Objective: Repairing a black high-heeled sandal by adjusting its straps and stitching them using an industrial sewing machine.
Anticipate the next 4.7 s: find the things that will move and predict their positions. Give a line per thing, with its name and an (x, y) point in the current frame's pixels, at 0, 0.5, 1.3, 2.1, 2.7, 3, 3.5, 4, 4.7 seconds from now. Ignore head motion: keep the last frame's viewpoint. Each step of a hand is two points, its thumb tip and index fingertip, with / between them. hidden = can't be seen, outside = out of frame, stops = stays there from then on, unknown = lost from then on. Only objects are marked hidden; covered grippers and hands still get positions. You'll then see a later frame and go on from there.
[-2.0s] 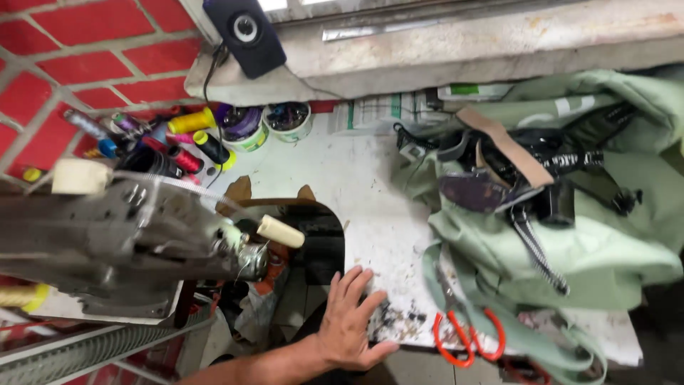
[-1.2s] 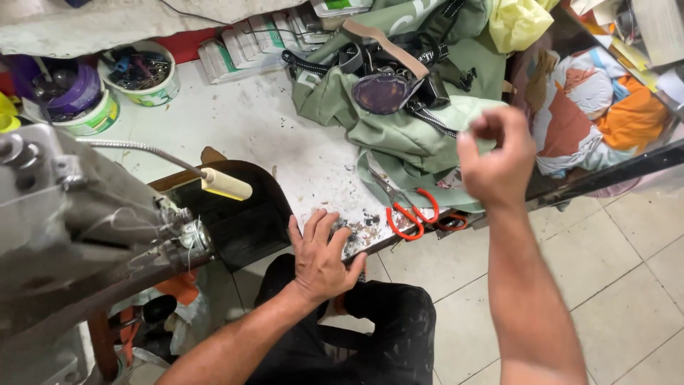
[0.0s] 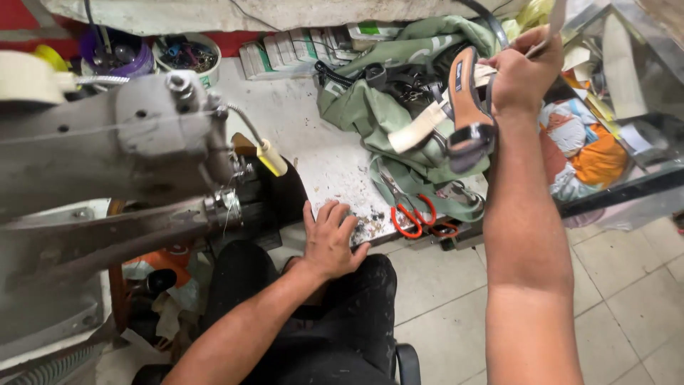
black high-heeled sandal: (468, 109) (419, 269) (341, 296) (313, 281) (302, 283) (295, 288) (275, 282) (248, 281) (231, 294)
left hand: (367, 247)/(354, 223) (350, 256)/(355, 228) (325, 272)/(322, 269) (224, 272)/(245, 273) (234, 305)/(205, 271) (237, 298)/(199, 269) (243, 295)/(202, 265) (216, 276)/(189, 256) (215, 294)/(189, 270)
right hand: (504, 57)/(520, 49) (440, 233)/(461, 220) (312, 280)/(324, 247) (284, 311)/(293, 289) (277, 297)/(280, 290) (265, 298)/(257, 293) (271, 280)/(269, 273) (242, 285)/(238, 255) (247, 196)/(247, 200)

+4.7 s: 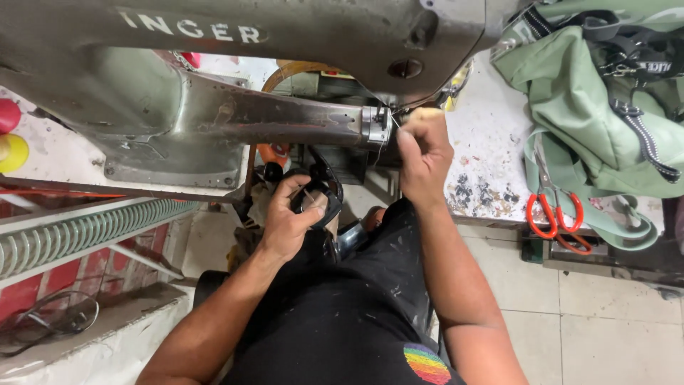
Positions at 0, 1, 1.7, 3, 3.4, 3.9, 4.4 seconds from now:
black high-heeled sandal: (325, 214) (355, 227) (351, 218) (273, 220) (285, 221) (322, 197) (333, 162)
left hand: (321, 209)/(306, 178) (364, 227)/(379, 158) (325, 265)/(311, 187) (286, 225)/(271, 217) (293, 226)/(280, 211) (335, 190)/(319, 164) (354, 161)/(327, 110)
right hand: (402, 127)/(399, 132) (373, 216)/(382, 166) (398, 216)/(402, 161) (404, 133)/(416, 129) (415, 181)/(428, 171) (382, 228)/(383, 159) (397, 171)/(410, 156)

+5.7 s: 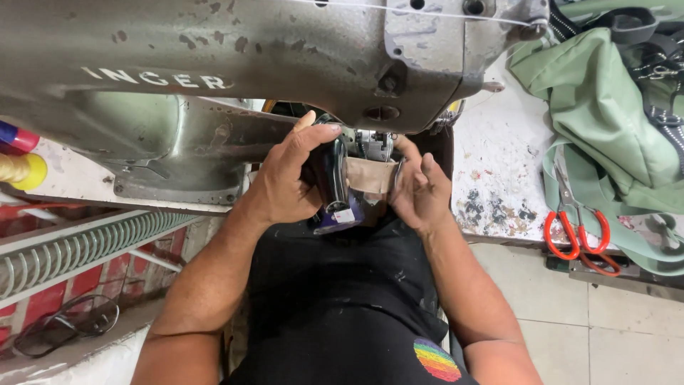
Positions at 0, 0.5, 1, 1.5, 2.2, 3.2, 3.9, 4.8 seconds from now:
black high-heeled sandal: (342, 180) (345, 166) (340, 165) (338, 168) (323, 176) (322, 221) (334, 210) (337, 175)
left hand: (329, 176)/(338, 129) (328, 158)/(333, 106) (325, 156)/(324, 108) (320, 156)/(321, 115) (330, 176)/(310, 115) (330, 251)/(326, 186) (345, 219)/(335, 160) (329, 161)/(334, 115)
right hand: (429, 153)/(389, 138) (425, 177)/(430, 146) (422, 157)/(434, 133) (417, 145)/(411, 131) (429, 165)/(424, 157) (372, 178)/(386, 152) (463, 118)/(450, 141) (391, 167)/(417, 157)

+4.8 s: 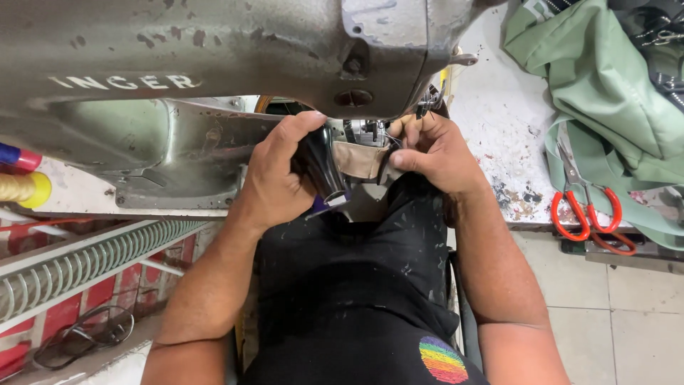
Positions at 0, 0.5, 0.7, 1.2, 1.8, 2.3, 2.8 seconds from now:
left hand: (322, 157)/(321, 110) (316, 149)/(309, 94) (318, 147)/(310, 91) (302, 133)/(311, 85) (314, 140)/(308, 91) (310, 139)/(305, 85) (314, 149)/(298, 90)
right hand: (386, 159)/(413, 147) (384, 136)/(402, 125) (377, 125)/(389, 121) (381, 134)/(387, 122) (378, 127)/(385, 99) (383, 134)/(391, 103) (380, 132)/(390, 102)

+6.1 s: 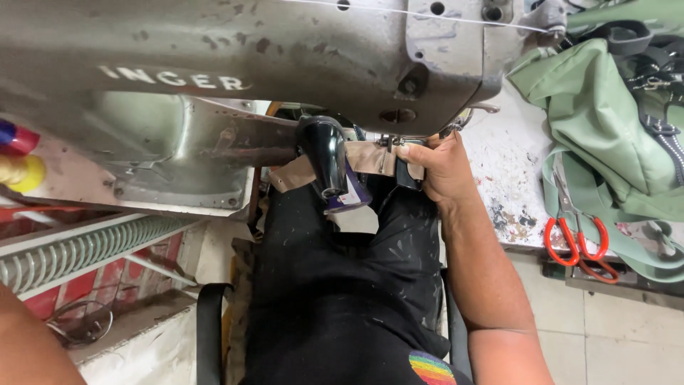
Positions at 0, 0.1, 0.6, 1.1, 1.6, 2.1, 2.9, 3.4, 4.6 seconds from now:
black high-heeled sandal: (336, 166) (334, 160) (346, 167) (347, 179) (344, 178) (348, 175) stops
right hand: (388, 144)/(397, 120) (393, 146)/(397, 126) (408, 150)/(404, 123) (399, 146)/(410, 117) (402, 146)/(414, 115) (401, 143)/(413, 113) (406, 136)/(417, 107) (408, 132)/(418, 104) (404, 132)/(412, 107)

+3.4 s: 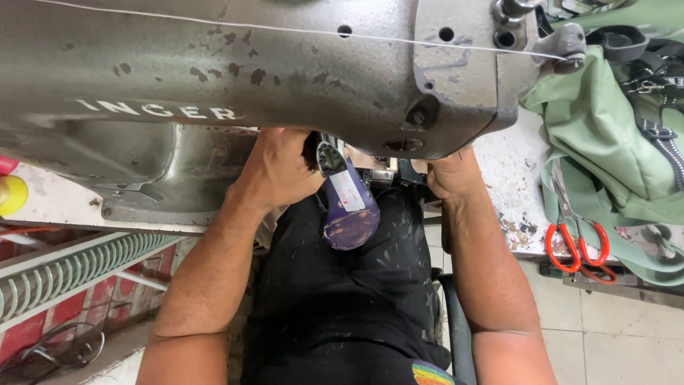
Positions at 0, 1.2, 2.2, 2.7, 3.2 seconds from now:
left hand: (327, 149)/(342, 120) (345, 190)/(303, 107) unknown

